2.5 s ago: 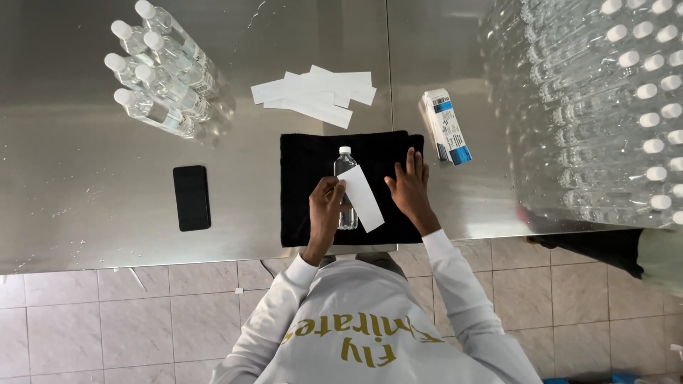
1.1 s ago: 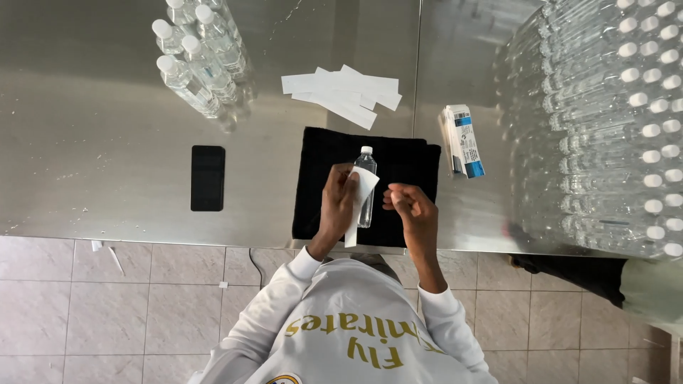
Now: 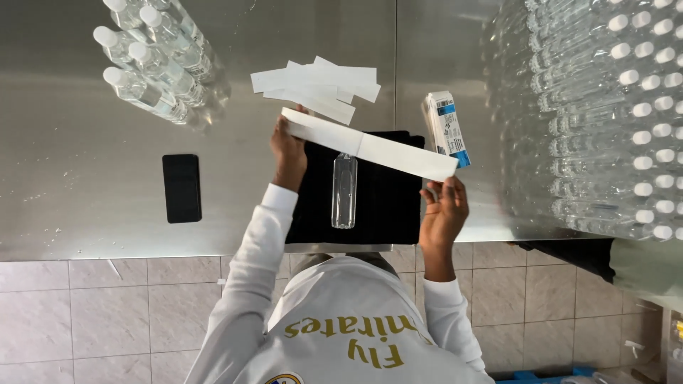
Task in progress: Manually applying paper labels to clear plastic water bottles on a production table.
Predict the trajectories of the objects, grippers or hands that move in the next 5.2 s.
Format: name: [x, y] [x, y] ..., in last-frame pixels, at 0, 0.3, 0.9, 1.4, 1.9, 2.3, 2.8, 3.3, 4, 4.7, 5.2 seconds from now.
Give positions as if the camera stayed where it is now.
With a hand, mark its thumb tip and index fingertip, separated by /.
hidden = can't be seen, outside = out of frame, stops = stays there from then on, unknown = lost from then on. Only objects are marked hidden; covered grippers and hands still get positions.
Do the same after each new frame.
clear water bottle with white cap: [344, 190] [344, 190] [344, 190] [344, 190] [344, 190] [344, 190] [344, 190] [340, 184] [312, 195] [324, 202] [389, 205]
blue and white printed label: [408, 159] [433, 173] [331, 166] [343, 207] [345, 210] [345, 211] [344, 210] [338, 208] [345, 210] [356, 223] [337, 194]
white backing paper strip: [321, 131] [315, 101] hidden hidden hidden hidden hidden hidden hidden hidden hidden
left hand: [281, 116]/[293, 107] [288, 106]/[271, 99] [314, 193]/[313, 174] [329, 213]/[326, 215] [336, 210]/[329, 213] [333, 213]/[327, 215] [338, 209]/[331, 218] [331, 212]/[330, 209] [299, 170]/[285, 157] [332, 181]/[306, 169] [419, 252]/[386, 176]
right hand: [450, 182]/[448, 176] [442, 185]/[442, 177] [334, 216]/[328, 207] [360, 211]/[361, 214] [358, 213]/[358, 218] [359, 213]/[358, 216] [355, 213]/[356, 213] [348, 218]/[368, 203] [353, 224]/[376, 185] [335, 235]/[354, 190] [360, 221]/[388, 187]

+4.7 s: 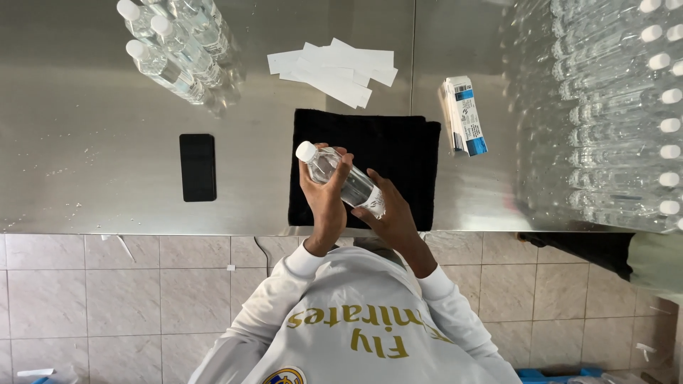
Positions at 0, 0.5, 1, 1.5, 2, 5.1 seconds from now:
clear water bottle with white cap: [341, 179] [406, 183] [401, 239] [363, 248] [337, 216] [181, 69]
blue and white printed label: [372, 202] [355, 171] [383, 188] [361, 193] [328, 202] hidden
left hand: [351, 156]/[325, 145] [440, 226]/[410, 146] [381, 211]/[374, 189] [364, 208]/[359, 188] [350, 212]/[332, 178] unknown
right hand: [351, 214]/[370, 170] [378, 198]/[407, 165] [383, 231]/[413, 201] [365, 278]/[363, 230] [328, 229]/[336, 185] [405, 155]/[411, 160]

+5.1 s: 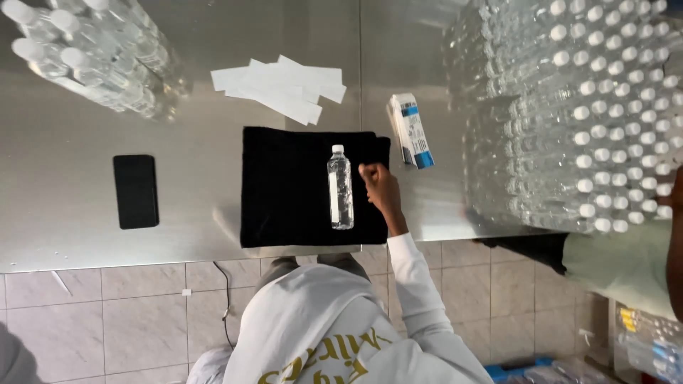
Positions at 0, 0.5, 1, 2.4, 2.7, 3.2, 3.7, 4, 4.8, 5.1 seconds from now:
clear water bottle with white cap: [340, 189] [340, 189] [282, 188] [311, 184] stops
blue and white printed label: hidden hidden hidden [415, 132] [416, 135] [370, 216] [344, 200] [347, 219] [314, 203] [333, 214]
right hand: [359, 169]/[366, 173] [299, 190]/[313, 175] [401, 185]/[399, 172] [424, 167]/[422, 161] [433, 164]/[432, 156] [393, 186]/[392, 167] [337, 203]/[345, 184] [355, 199]/[355, 192] [325, 254]/[325, 243] [350, 205]/[349, 195]

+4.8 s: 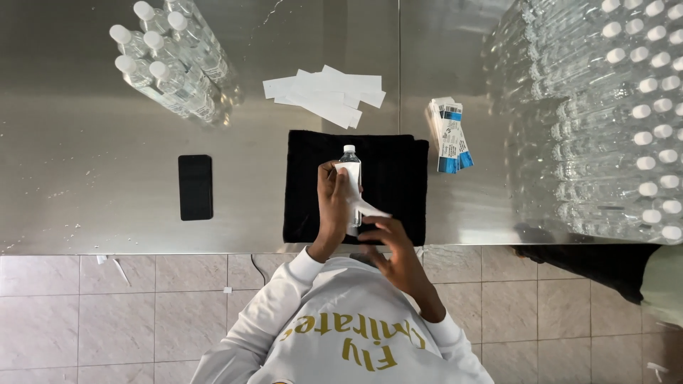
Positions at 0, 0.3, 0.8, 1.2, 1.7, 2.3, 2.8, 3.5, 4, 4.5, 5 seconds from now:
blue and white printed label: [355, 194] [374, 204] [373, 202] [371, 213] [379, 207] [442, 161] [406, 175] [357, 192] [348, 209] stops
left hand: [342, 170]/[347, 169] [373, 187]/[379, 175] [374, 213]/[374, 191] [361, 192]/[369, 186] [373, 185]/[381, 183] [283, 87]/[285, 84] [392, 200]/[395, 173] [339, 200]/[344, 196] [339, 211]/[334, 214] [344, 209]/[336, 210] [345, 206]/[337, 211]
right hand: [365, 243]/[365, 232] [390, 195]/[390, 187] [382, 199]/[378, 196] [372, 196]/[369, 193] [379, 190]/[378, 187] [477, 178]/[480, 173] [415, 183]/[409, 176] [374, 205]/[371, 202] [363, 207]/[366, 208] stops

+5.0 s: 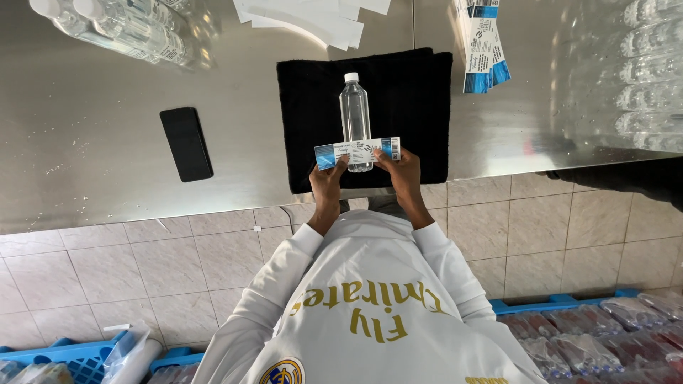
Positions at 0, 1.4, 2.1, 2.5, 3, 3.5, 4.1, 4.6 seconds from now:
clear water bottle with white cap: [355, 122] [320, 129] [327, 142] [332, 145] [417, 121] [399, 180] [363, 198] [286, 133]
blue and white printed label: [357, 153] [358, 155] [350, 155] [365, 168] [364, 113] [363, 160] [333, 169] hidden
left hand: [350, 152]/[343, 158] [272, 150]/[279, 124] [333, 123]/[305, 112] [330, 125]/[306, 109] [410, 153]/[385, 106] [377, 158]/[364, 131] [357, 173]/[345, 156] [293, 136]/[266, 110]
right hand: [373, 150]/[377, 147] [360, 179]/[390, 114] [341, 171]/[361, 121] [363, 176]/[364, 127] [393, 129]/[436, 97] [355, 192]/[398, 154] [345, 221]/[355, 182] [307, 185]/[306, 140]

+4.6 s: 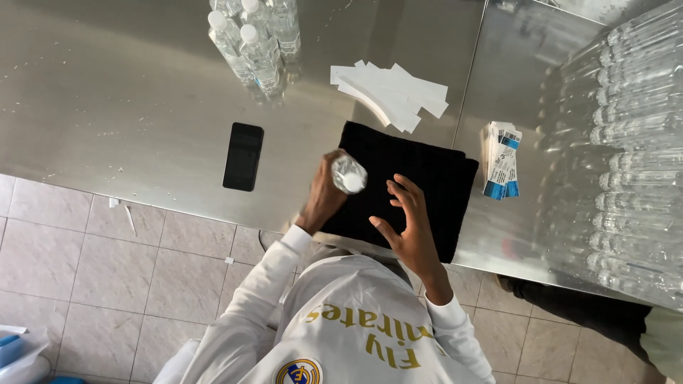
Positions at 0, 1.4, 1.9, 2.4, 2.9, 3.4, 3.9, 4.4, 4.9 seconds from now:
clear water bottle with white cap: [347, 175] [275, 49] stops
clear water bottle with white cap: hidden hidden [651, 131] [495, 223] [420, 201] [370, 187] [389, 188] [415, 191] [440, 187]
blue and white printed label: hidden hidden hidden [499, 161] [499, 161] [499, 161] [499, 161] [503, 163] [483, 220]
left hand: [351, 180]/[340, 151] [359, 144]/[343, 133] [382, 187]/[369, 176] [379, 183]/[371, 170] [325, 194]/[319, 183] [370, 195]/[351, 174] [393, 198]/[381, 157] [419, 199]/[400, 166] [493, 210]/[495, 183]
right hand: [372, 220]/[388, 183] [626, 200]/[649, 197] [624, 128]/[656, 140] [483, 227]/[497, 235] [431, 195]/[434, 200] [416, 201]/[422, 202] [492, 208]/[497, 195] [496, 199]/[496, 191] [512, 207]/[515, 196]

